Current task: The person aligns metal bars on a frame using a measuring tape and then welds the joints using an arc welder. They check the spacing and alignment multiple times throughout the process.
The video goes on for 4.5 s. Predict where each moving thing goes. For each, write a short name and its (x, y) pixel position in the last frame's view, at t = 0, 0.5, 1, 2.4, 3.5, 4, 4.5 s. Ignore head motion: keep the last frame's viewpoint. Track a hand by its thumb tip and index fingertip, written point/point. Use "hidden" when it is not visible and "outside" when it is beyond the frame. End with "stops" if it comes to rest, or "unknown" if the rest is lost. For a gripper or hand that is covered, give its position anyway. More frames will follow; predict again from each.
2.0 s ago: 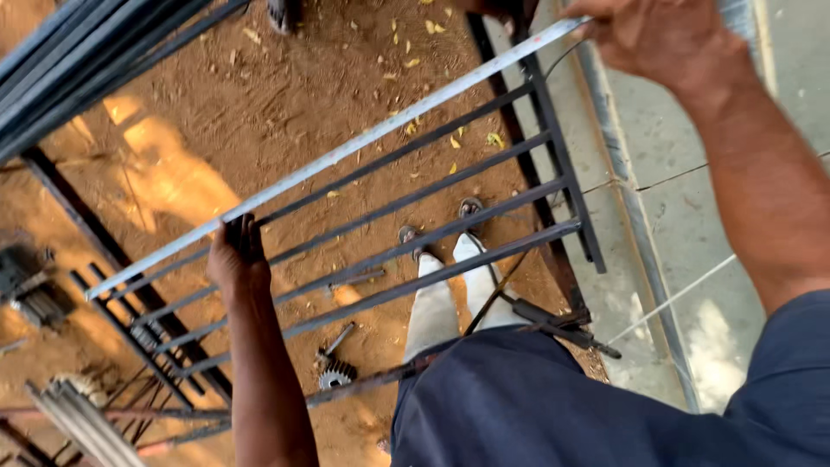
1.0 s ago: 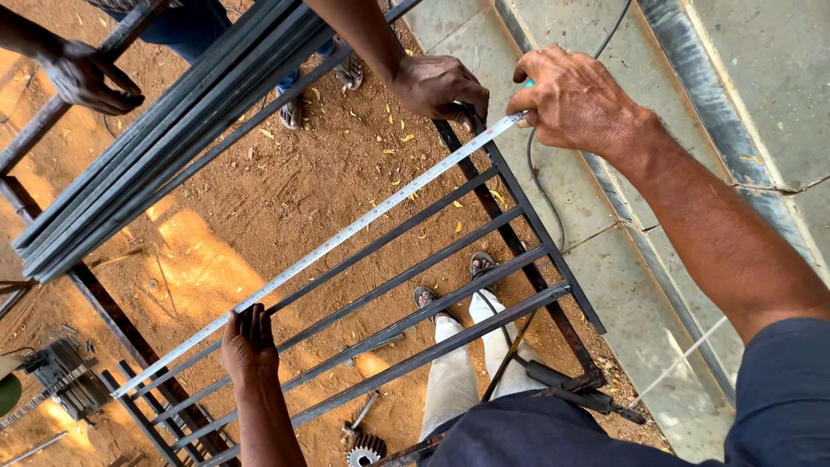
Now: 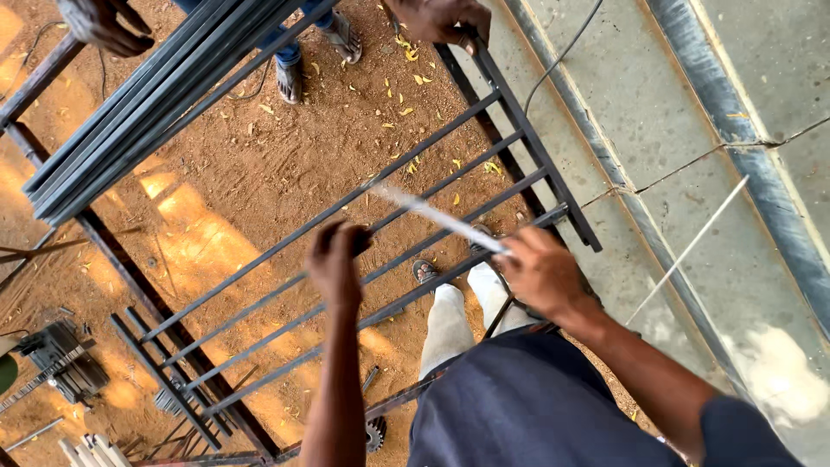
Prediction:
white and teal tape measure: (519, 257) (548, 263) (555, 285) (505, 281) outside stops
black welding electrode holder with rod: (574, 327) (574, 327) (574, 327) (574, 327) (574, 327) (574, 327) (632, 296)
dark steel four-bar grille: (357, 257) (359, 265) (361, 254) (364, 222) stops
left hand: (344, 228)/(343, 222) (382, 181)/(372, 180) (375, 173)/(368, 176) (506, 274)/(489, 250) (280, 421)/(245, 454) (351, 196)/(326, 177) (376, 139)/(373, 138)
right hand: (501, 259)/(505, 245) (527, 247)/(539, 237) (534, 269)/(545, 258) (511, 287)/(517, 248) (526, 291)/(531, 281) (594, 278)/(600, 282) (611, 281)/(621, 278)

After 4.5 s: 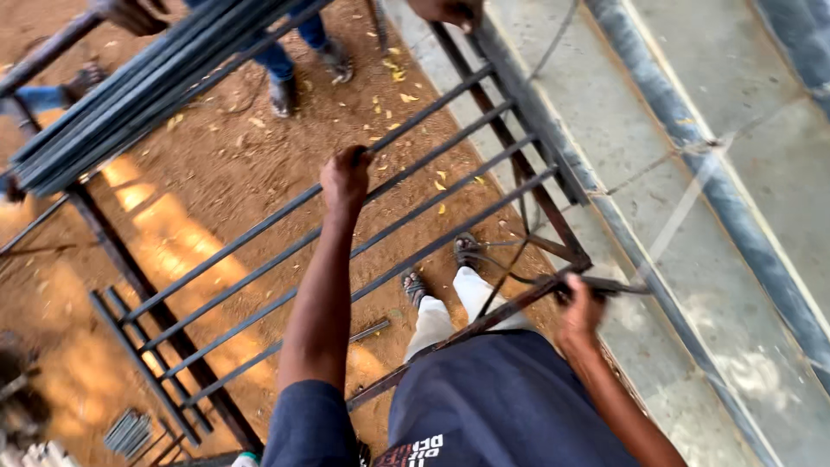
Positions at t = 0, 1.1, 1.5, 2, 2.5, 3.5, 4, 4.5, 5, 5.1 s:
black welding electrode holder with rod: (590, 284) (294, 181) (222, 189) (183, 204) (195, 217) (228, 241) (227, 247) (234, 250) (249, 255) (258, 257)
dark steel four-bar grille: (348, 233) (339, 265) stops
right hand: (573, 279)/(582, 278) (528, 274)/(583, 205) (522, 275)/(570, 209) (518, 274)/(563, 207) (519, 272)/(569, 199) (526, 263)/(584, 187) (526, 259)/(584, 183) (530, 260)/(589, 181) (529, 261)/(587, 180) (532, 257)/(593, 174)

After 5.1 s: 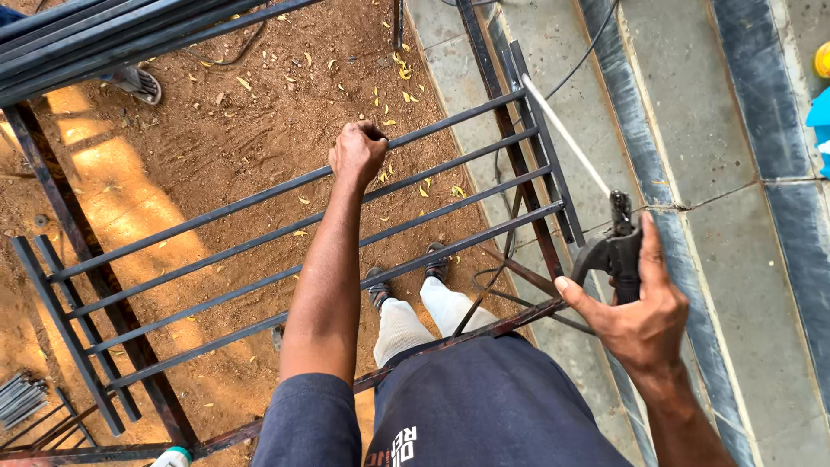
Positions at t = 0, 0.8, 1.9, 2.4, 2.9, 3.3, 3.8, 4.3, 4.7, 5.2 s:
black welding electrode holder with rod: (620, 262) (604, 264) (578, 271) (574, 273) (573, 275) (651, 302) (579, 315) (563, 295) (561, 304) (548, 303)
dark steel four-bar grille: (327, 235) (324, 235) (325, 231) (327, 230) (326, 228) (332, 225) (338, 223) (344, 224) stops
left hand: (382, 143)/(383, 141) (380, 141)/(381, 140) (383, 135)/(384, 137) (386, 135)/(385, 138) (388, 134)/(388, 135) (392, 132)/(392, 129) (396, 130)/(392, 130) (397, 133)/(385, 134) (394, 132)/(384, 137) (409, 127)/(399, 124)
right hand: (562, 281)/(647, 215) (556, 286)/(631, 221) (543, 292)/(600, 234) (541, 290)/(597, 232) (539, 292)/(598, 234) (593, 303)/(672, 286) (565, 291)/(588, 303) (549, 280)/(569, 290) (549, 289)/(562, 293) (540, 292)/(546, 294)

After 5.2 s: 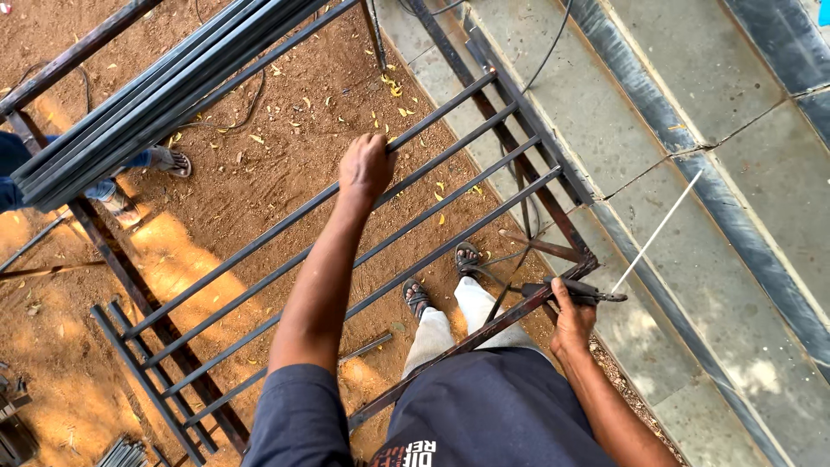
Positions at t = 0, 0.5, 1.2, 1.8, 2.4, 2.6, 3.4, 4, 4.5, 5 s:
dark steel four-bar grille: (353, 249) (355, 239) (337, 266) (346, 271) (349, 269) (348, 267) (340, 264) (343, 267) (345, 270) (389, 233)
left hand: (395, 152)/(385, 151) (438, 103)/(432, 100) (441, 123)/(432, 125) (438, 128)/(431, 131) (439, 128)/(431, 130) (437, 127)/(430, 126) (366, 177)/(358, 178) (367, 174)/(361, 180) (368, 181)/(363, 184) (308, 226)/(312, 226)
right hand: (558, 284)/(566, 285) (533, 291)/(536, 291) (535, 309)/(539, 308) (542, 310)/(543, 309) (537, 316)/(540, 314) (536, 333)/(544, 325) (502, 210)/(501, 218) (501, 209)/(502, 216) (500, 211)/(499, 216) (530, 196)/(520, 197)

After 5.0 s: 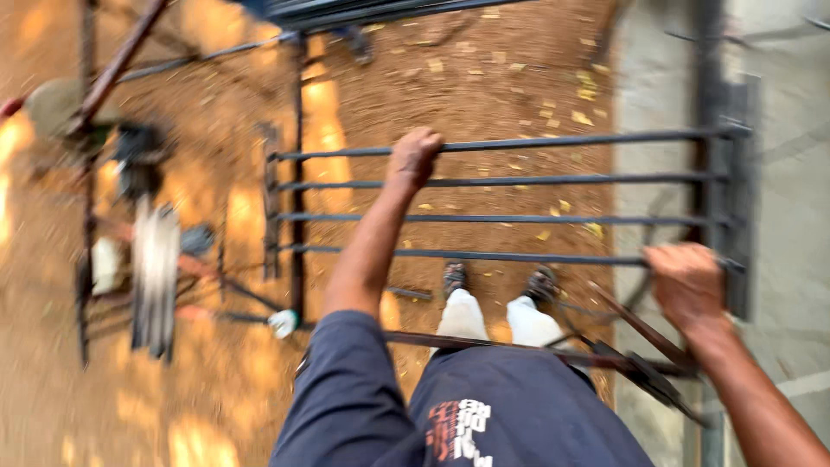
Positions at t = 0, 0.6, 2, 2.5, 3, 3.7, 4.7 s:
dark steel four-bar grille: (499, 201) (475, 194) (435, 198) (386, 203) (400, 201) (419, 195) (444, 194)
left hand: (433, 146)/(437, 148) (317, 151)/(323, 150) (306, 148)/(312, 147) (308, 259)/(303, 243) (321, 256)/(315, 244) (319, 210)/(320, 212) (301, 179)/(305, 172)
right hand: (659, 262)/(648, 255) (519, 248)/(523, 247) (425, 253)/(435, 249) (364, 252)/(374, 251) (395, 261)/(400, 250) (461, 220)/(465, 210) (498, 237)/(504, 217)

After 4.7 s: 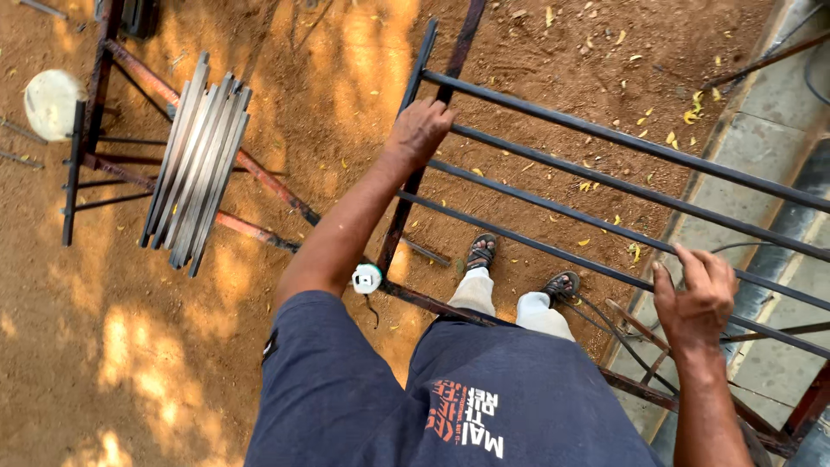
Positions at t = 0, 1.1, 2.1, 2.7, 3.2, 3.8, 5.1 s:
black welding electrode holder with rod: hidden (759, 434) (729, 433) (718, 443) (710, 438) (513, 266) (485, 235)
dark steel four-bar grille: (622, 205) (661, 213) (647, 218) (636, 210) (594, 187) (566, 173) (553, 166)
left hand: (441, 118)/(449, 112) (436, 120)/(441, 121) (442, 117)/(447, 117) (424, 113)/(431, 115) (487, 125)/(490, 131) (498, 127)/(499, 126) (499, 129)/(506, 122)
right hand: (657, 269)/(678, 253) (727, 423)/(738, 421) (732, 410)/(708, 407) (738, 422)/(725, 422) (696, 435)/(725, 405) (470, 283)/(539, 227) (444, 256)/(506, 203)

